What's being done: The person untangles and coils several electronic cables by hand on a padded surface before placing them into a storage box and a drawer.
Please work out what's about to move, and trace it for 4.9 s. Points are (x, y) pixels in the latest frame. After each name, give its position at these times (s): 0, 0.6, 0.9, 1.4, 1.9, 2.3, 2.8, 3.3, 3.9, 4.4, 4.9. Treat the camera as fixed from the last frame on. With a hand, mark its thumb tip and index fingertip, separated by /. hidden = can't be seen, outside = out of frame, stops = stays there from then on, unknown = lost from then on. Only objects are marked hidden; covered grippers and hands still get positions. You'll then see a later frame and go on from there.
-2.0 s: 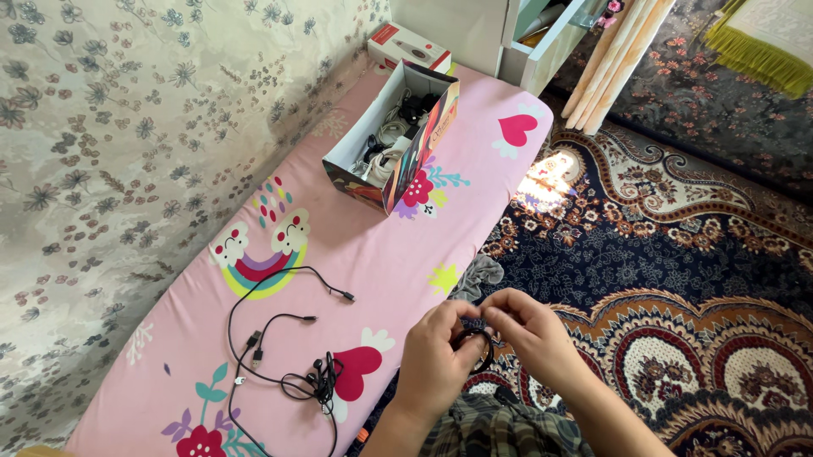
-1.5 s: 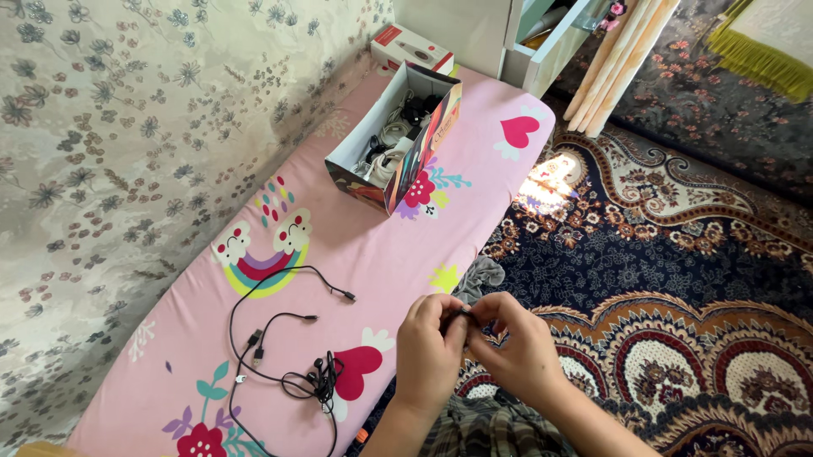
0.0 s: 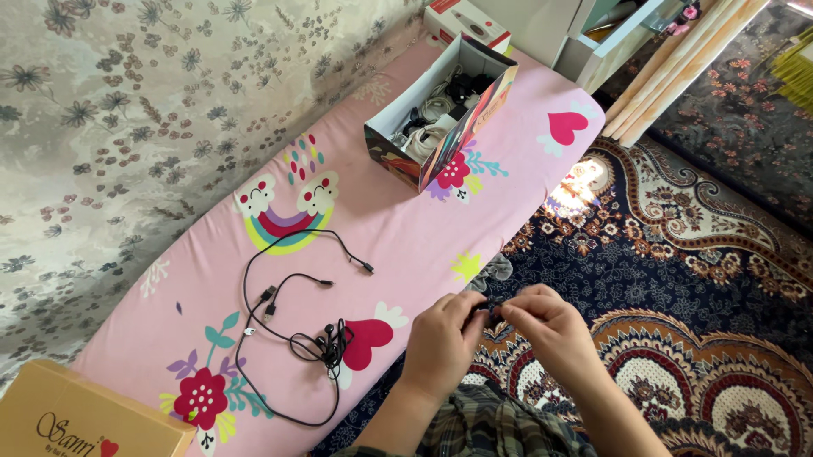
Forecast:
coiled black cable: (489, 312) (495, 325) (498, 339) (490, 338) (500, 318) (531, 314) (513, 297) (479, 176) (475, 130) (435, 87) (432, 93)
left hand: (484, 314)/(480, 302) (487, 328)/(495, 308) (496, 334)/(492, 328) (501, 331)/(492, 318) (503, 314)/(492, 303) (532, 311)/(529, 306) (517, 273)/(508, 266) (468, 147)/(463, 135) (458, 87)/(429, 79) (448, 95)/(434, 87) (449, 92)/(437, 85)
right hand: (507, 310)/(502, 313) (514, 320)/(513, 337) (502, 331)/(505, 337) (509, 317)/(507, 309) (509, 331)/(500, 317) (557, 321)/(549, 308) (524, 291)/(511, 289) (485, 169)/(479, 167) (480, 100)/(473, 99) (442, 68)/(441, 66) (439, 73)/(436, 73)

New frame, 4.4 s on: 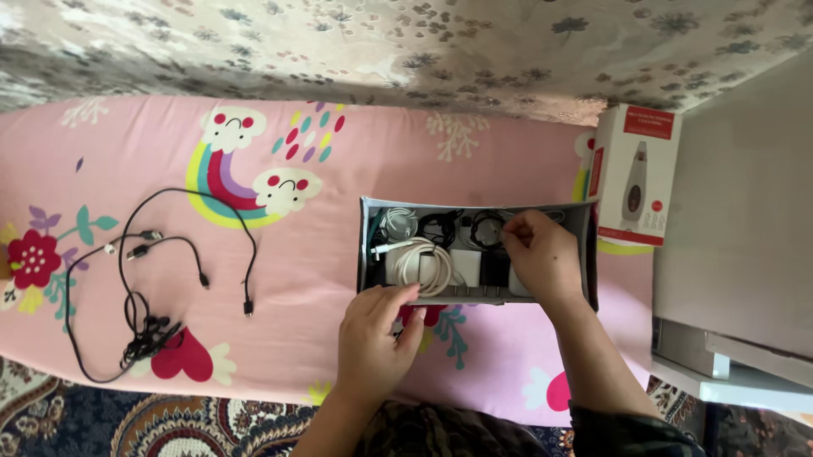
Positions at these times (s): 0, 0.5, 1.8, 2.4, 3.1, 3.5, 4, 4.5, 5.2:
short black USB cable: (182, 239) (182, 239) (182, 239) (182, 239) (182, 239) (165, 279) (284, 322) (408, 301) (469, 209)
long black USB cable with white tag: (122, 273) (122, 273) (122, 273) (122, 273) (95, 274) (104, 264) stops
tangled black earphones: (147, 335) (147, 335) hidden (205, 281) (292, 274) stops
left hand: (421, 311)/(417, 287) (430, 304)/(426, 285) (21, 361)/(2, 345) outside outside (45, 330)/(13, 289) (107, 395)/(112, 407) (250, 350)/(267, 329) (398, 232)/(399, 232)
right hand: (503, 235)/(509, 228) (501, 230)/(502, 221) (233, 311)/(238, 287) (165, 304)/(174, 299) (185, 313)/(182, 292) (107, 330)/(104, 317) (248, 356)/(253, 338) (441, 370)/(446, 348) (503, 229)/(516, 228)

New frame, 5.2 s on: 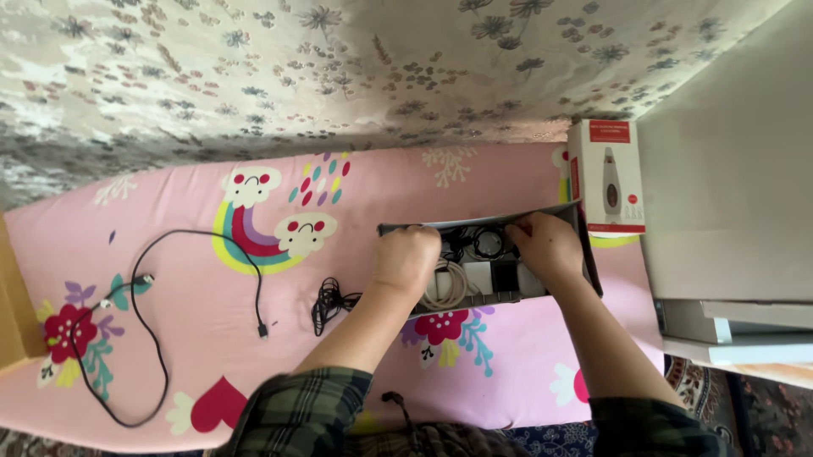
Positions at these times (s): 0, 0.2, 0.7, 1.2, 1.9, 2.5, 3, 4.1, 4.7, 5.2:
long black USB cable with white tag: (140, 317) (140, 317) (140, 317) (140, 317) (149, 314) (198, 416) outside outside outside outside
left hand: (421, 243)/(422, 244) (423, 241)/(423, 245) (423, 239)/(425, 243) (319, 314)/(317, 317) (36, 335)/(13, 327) (42, 380)/(41, 398) outside outside outside outside
right hand: (509, 229)/(519, 229) (508, 225)/(517, 226) (512, 222)/(520, 224) (457, 265)/(466, 256) (218, 334)/(233, 325) outside outside outside outside outside

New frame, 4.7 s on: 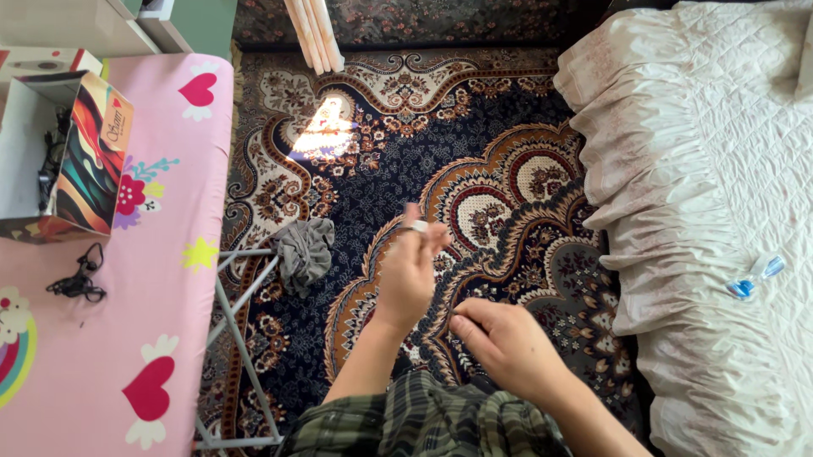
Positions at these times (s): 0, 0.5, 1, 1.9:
long black USB cable with white tag: (414, 230) (506, 260) (474, 254) (486, 244)
left hand: (429, 241)/(430, 215) (505, 258)/(529, 277) (487, 232)/(519, 215) (486, 220)/(509, 220)
right hand: (457, 321)/(463, 328) (544, 243)/(543, 245) (500, 254)/(484, 263) (579, 215)/(573, 217)

